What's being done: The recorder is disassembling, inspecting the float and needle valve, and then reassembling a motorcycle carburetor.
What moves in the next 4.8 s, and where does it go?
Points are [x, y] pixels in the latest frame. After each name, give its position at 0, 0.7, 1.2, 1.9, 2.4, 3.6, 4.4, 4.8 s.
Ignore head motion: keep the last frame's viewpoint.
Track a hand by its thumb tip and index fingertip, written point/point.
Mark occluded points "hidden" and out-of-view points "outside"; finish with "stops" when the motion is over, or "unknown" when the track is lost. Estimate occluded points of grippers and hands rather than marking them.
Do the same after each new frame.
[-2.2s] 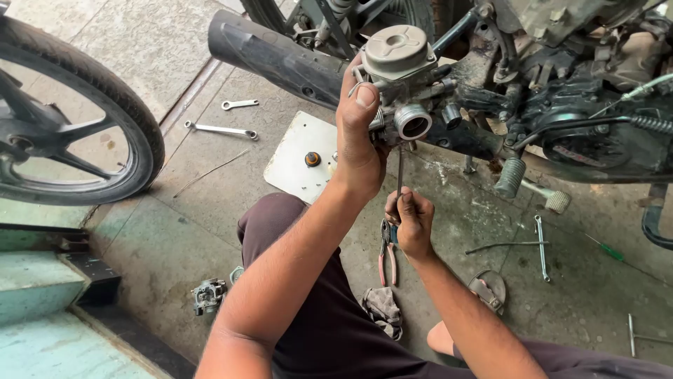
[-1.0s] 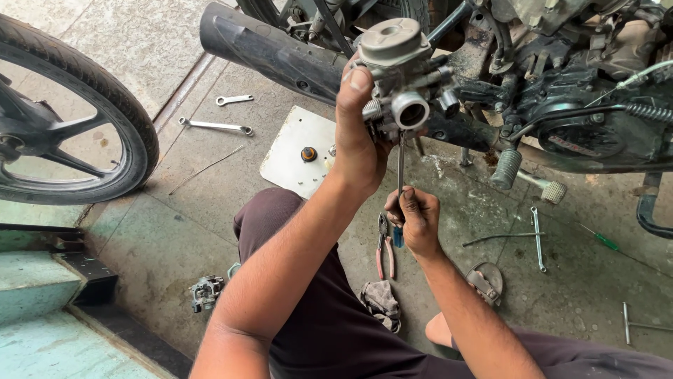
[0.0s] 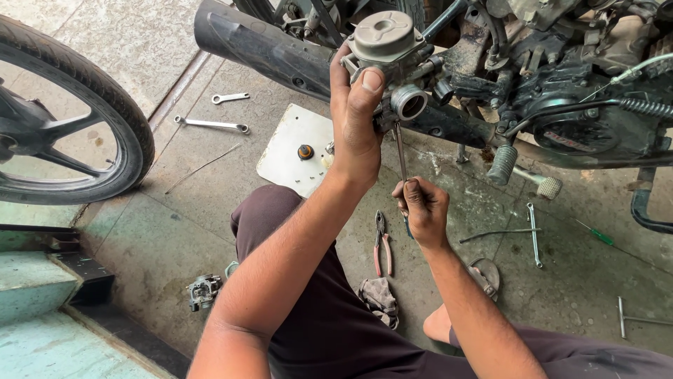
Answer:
metal carburetor with hose: [392, 68] [390, 69] [391, 71] [392, 71] [403, 72] [401, 75] [414, 86] [435, 104]
blue-handled screwdriver: [405, 181] [406, 182] [406, 183] [407, 184] [409, 186] [415, 175] [422, 165] hidden
left hand: [370, 87]/[356, 36] [369, 87]/[356, 42] [363, 83]/[382, 43] [361, 79]/[386, 40] [373, 75]/[385, 43] [382, 83]/[372, 45] [401, 98]/[379, 62] [431, 128]/[404, 75]
right hand: [411, 183]/[398, 195] [403, 186]/[407, 190] [407, 185]/[401, 189] [409, 186]/[400, 191] [417, 185]/[400, 196] [423, 173]/[404, 179] [416, 171]/[422, 169] [440, 156]/[439, 159]

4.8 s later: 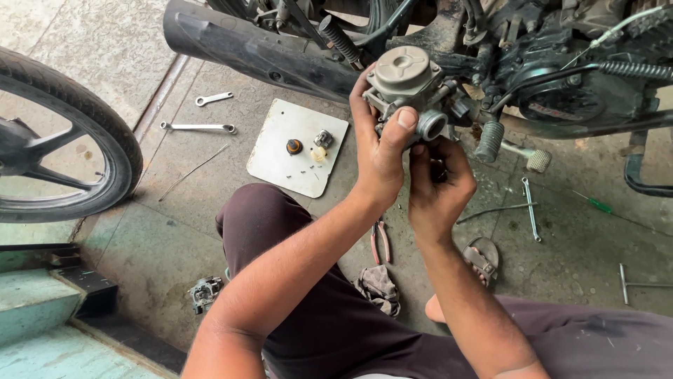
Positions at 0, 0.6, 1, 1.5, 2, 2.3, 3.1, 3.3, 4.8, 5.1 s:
metal carburetor with hose: [410, 93] [352, 83] [341, 91] [343, 83] [359, 84] [400, 120] [424, 143] [403, 118] [358, 89] [358, 89]
blue-handled screwdriver: hidden hidden hidden [438, 219] [439, 162] [436, 135] [463, 126] [442, 125] [376, 188] [379, 177]
small metal screw: hidden hidden [407, 200] [401, 224] [401, 224] [401, 224] [401, 224] [401, 224] hidden hidden
left hand: [406, 117]/[378, 65] [332, 105]/[322, 61] [311, 106]/[304, 63] [321, 107]/[310, 59] [355, 110]/[330, 62] [425, 160]/[363, 86] [412, 126]/[410, 94] [376, 97]/[376, 69] [323, 71]/[338, 50] [320, 70]/[329, 53]
right hand: [423, 145]/[422, 147] [399, 180]/[400, 180] [410, 208]/[415, 207] [435, 220]/[445, 224] [412, 159]/[391, 171] [439, 133]/[407, 151] [469, 130]/[433, 148] [459, 132]/[422, 146] [377, 187]/[367, 190] [379, 180]/[377, 179]

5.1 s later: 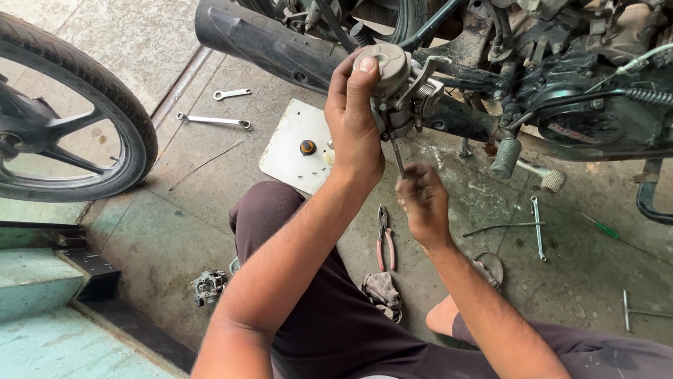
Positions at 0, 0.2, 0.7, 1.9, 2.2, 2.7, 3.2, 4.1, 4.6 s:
metal carburetor with hose: [397, 89] [396, 89] [402, 97] [430, 110] [422, 111] [425, 108] [400, 99] [366, 100] [442, 123]
blue-handled screwdriver: [404, 179] [405, 178] [410, 179] hidden hidden hidden hidden [491, 239] [491, 239]
left hand: [365, 69]/[370, 52] [366, 70]/[370, 54] [370, 74]/[375, 63] [405, 91]/[405, 79] [399, 92]/[396, 82] [412, 96]/[399, 81] [390, 91]/[374, 76] [328, 91]/[332, 78] [422, 109]/[428, 85]
right hand: [404, 181]/[401, 181] [407, 180]/[397, 185] [402, 178]/[407, 177] [415, 161]/[425, 154] [415, 161]/[420, 157] [416, 163]/[427, 158] [414, 157]/[425, 164] [415, 197]/[424, 192] [411, 176]/[436, 139]

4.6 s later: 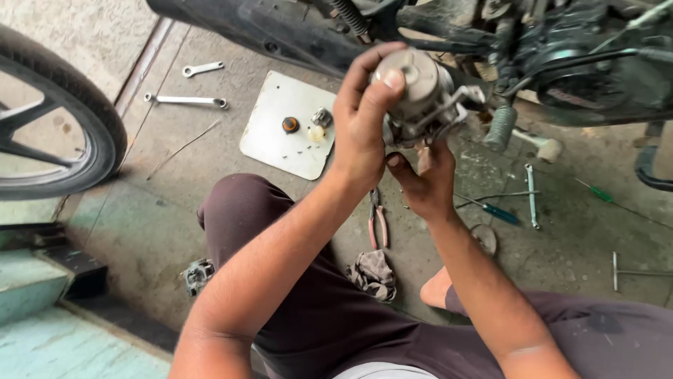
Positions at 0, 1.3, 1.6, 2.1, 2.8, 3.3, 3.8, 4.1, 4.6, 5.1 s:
metal carburetor with hose: [419, 95] [433, 110] [435, 111] [392, 67] [112, 114] [142, 118] [146, 118] [151, 120] [160, 88] [315, 159]
metal carburetor float bowl: hidden [435, 157] [433, 158] [403, 138] [367, 152] [350, 168] [341, 156] [336, 161] [329, 159] [329, 159]
left hand: [394, 80]/[400, 53] [462, 123]/[433, 61] [467, 132]/[439, 65] [386, 57]/[364, 17] [52, 132]/[84, 95] [91, 129]/[116, 109] [123, 131]/[128, 111] [99, 130]/[124, 106] [97, 106]/[131, 79] [271, 159]/[292, 143]
right hand: [391, 153]/[414, 112] [397, 157]/[415, 122] [394, 161]/[407, 120] [387, 160]/[404, 125] [354, 166]/[370, 138] [342, 178]/[356, 158] [332, 167]/[348, 146] [330, 172]/[348, 151] [345, 183]/[347, 163] unknown

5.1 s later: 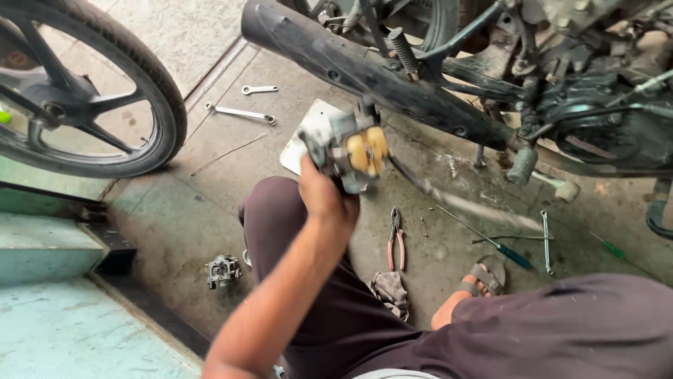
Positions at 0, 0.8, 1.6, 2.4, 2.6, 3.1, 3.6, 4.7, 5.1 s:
metal carburetor with hose: [352, 149] [383, 233] [340, 255] [374, 234] [384, 228] [393, 233] [371, 237] [349, 233] [351, 231]
left hand: [311, 144]/[333, 132] [334, 224]/[367, 208] [295, 250]/[331, 235] [324, 226]/[360, 209] [338, 223]/[357, 198] [329, 252]/[362, 190] [370, 238]/[367, 195] [357, 231]/[345, 189] [351, 228]/[341, 188]

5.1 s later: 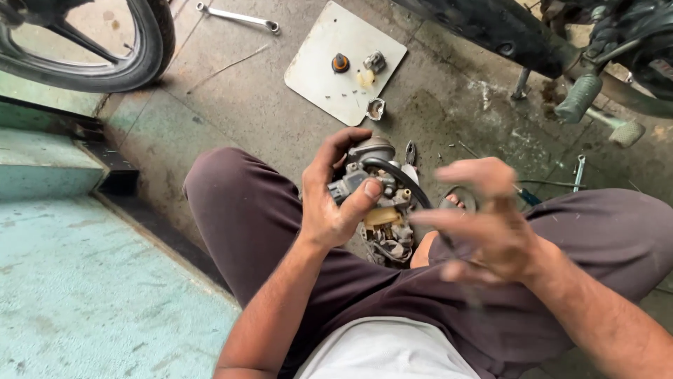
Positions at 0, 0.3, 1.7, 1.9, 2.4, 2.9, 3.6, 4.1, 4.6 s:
metal carburetor with hose: [373, 189] [351, 171] [307, 124] [321, 126] [335, 126] [339, 126] [335, 128] [275, 114] [262, 103]
pink-handled pliers: [411, 164] [411, 164] [372, 199] [373, 179] [372, 172] [374, 173] [367, 171] [379, 166] [361, 132]
thin metal float pin: hidden hidden hidden hidden [365, 137] [372, 138] [375, 139] [375, 142] [355, 117]
left hand: [376, 188]/[363, 136] [328, 147]/[338, 116] [260, 97]/[287, 80] [276, 93]/[308, 77] [294, 94]/[325, 80] [299, 95]/[326, 80] [294, 99]/[323, 94] [227, 95]/[266, 93] [214, 86]/[247, 88]
right hand: [458, 265]/[466, 207] [456, 123]/[457, 114] [419, 243]/[396, 215] [416, 231]/[393, 202] [421, 231]/[396, 202] [424, 228]/[401, 206] [424, 232]/[406, 220] [422, 220]/[403, 194] [384, 164]/[381, 160]

